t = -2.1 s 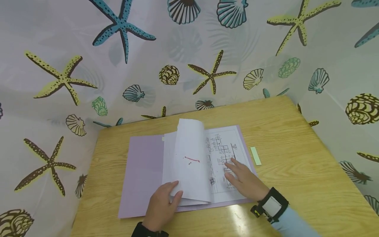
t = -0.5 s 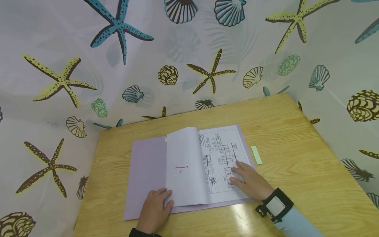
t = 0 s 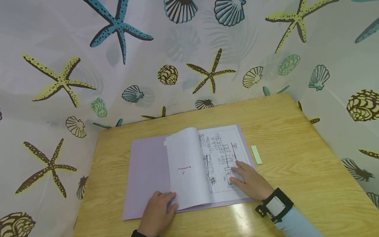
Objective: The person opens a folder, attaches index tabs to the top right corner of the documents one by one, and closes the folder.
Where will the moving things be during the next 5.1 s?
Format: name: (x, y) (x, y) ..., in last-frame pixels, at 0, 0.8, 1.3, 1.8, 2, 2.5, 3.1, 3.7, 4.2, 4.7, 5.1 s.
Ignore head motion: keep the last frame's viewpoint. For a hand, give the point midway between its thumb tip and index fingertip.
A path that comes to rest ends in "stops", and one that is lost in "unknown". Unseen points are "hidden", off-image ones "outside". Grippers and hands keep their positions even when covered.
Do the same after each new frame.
pale green index tab pad: (256, 155) (256, 155) (256, 155) (256, 155) (257, 155) (256, 154) (230, 159) (206, 183) stops
left hand: (179, 195) (176, 189) (175, 187) (181, 181) (186, 181) (190, 182) (199, 173) (207, 172) (205, 174) (210, 177) (210, 177)
right hand: (230, 171) (230, 167) (244, 156) (256, 154) (255, 155) (257, 154) (233, 162) (213, 183) (211, 174) stops

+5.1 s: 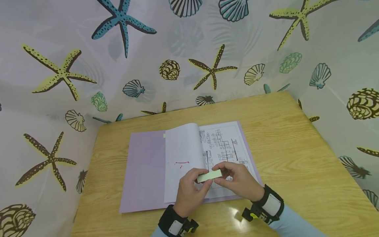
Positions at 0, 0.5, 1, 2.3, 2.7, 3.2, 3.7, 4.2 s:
pale green index tab pad: (210, 176) (210, 176) (212, 175) (233, 157) (257, 151) (257, 153) (255, 150) (254, 150)
single pale green index tab: hidden (208, 174) (203, 170) (186, 172) (185, 173) stops
left hand: (211, 173) (210, 172) (206, 170) (190, 170) (187, 172) stops
right hand: (212, 172) (213, 171) (213, 172) (235, 158) (257, 154) (256, 155) (254, 153) (254, 151)

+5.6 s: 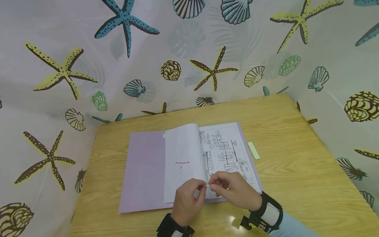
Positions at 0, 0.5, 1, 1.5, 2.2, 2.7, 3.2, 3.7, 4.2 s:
single pale green index tab: (208, 185) (210, 188) (215, 183) (222, 170) (235, 146) (233, 131) (231, 130) stops
left hand: (206, 182) (212, 184) (214, 180) (216, 172) (225, 186) (221, 182) stops
right hand: (210, 183) (219, 185) (216, 176) (222, 165) (233, 143) (230, 129) (229, 128) stops

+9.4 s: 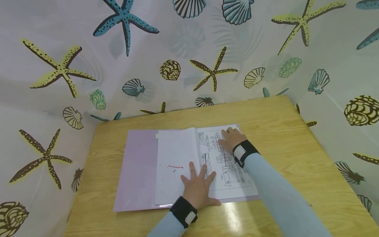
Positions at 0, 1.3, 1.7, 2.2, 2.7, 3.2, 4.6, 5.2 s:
right hand: (220, 135) (221, 135) (222, 136) (228, 160) (230, 163) (221, 136) (229, 161) (229, 160)

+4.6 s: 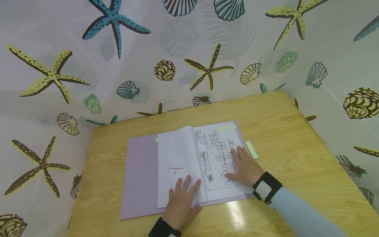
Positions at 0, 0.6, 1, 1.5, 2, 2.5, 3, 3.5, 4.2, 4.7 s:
single pale green index tab: (228, 128) (228, 128) (228, 128) (228, 128) (228, 128) (228, 128) (228, 128) (226, 121) (193, 113) (176, 120)
white sheet with technical drawing: (221, 161) (221, 161) (221, 160) (220, 160) (220, 159) (219, 160) (221, 161) (224, 158) (202, 157) (189, 158)
right hand: (228, 160) (228, 160) (229, 160) (230, 164) (229, 165) (226, 164) (231, 163) (241, 151) (207, 165) (215, 165)

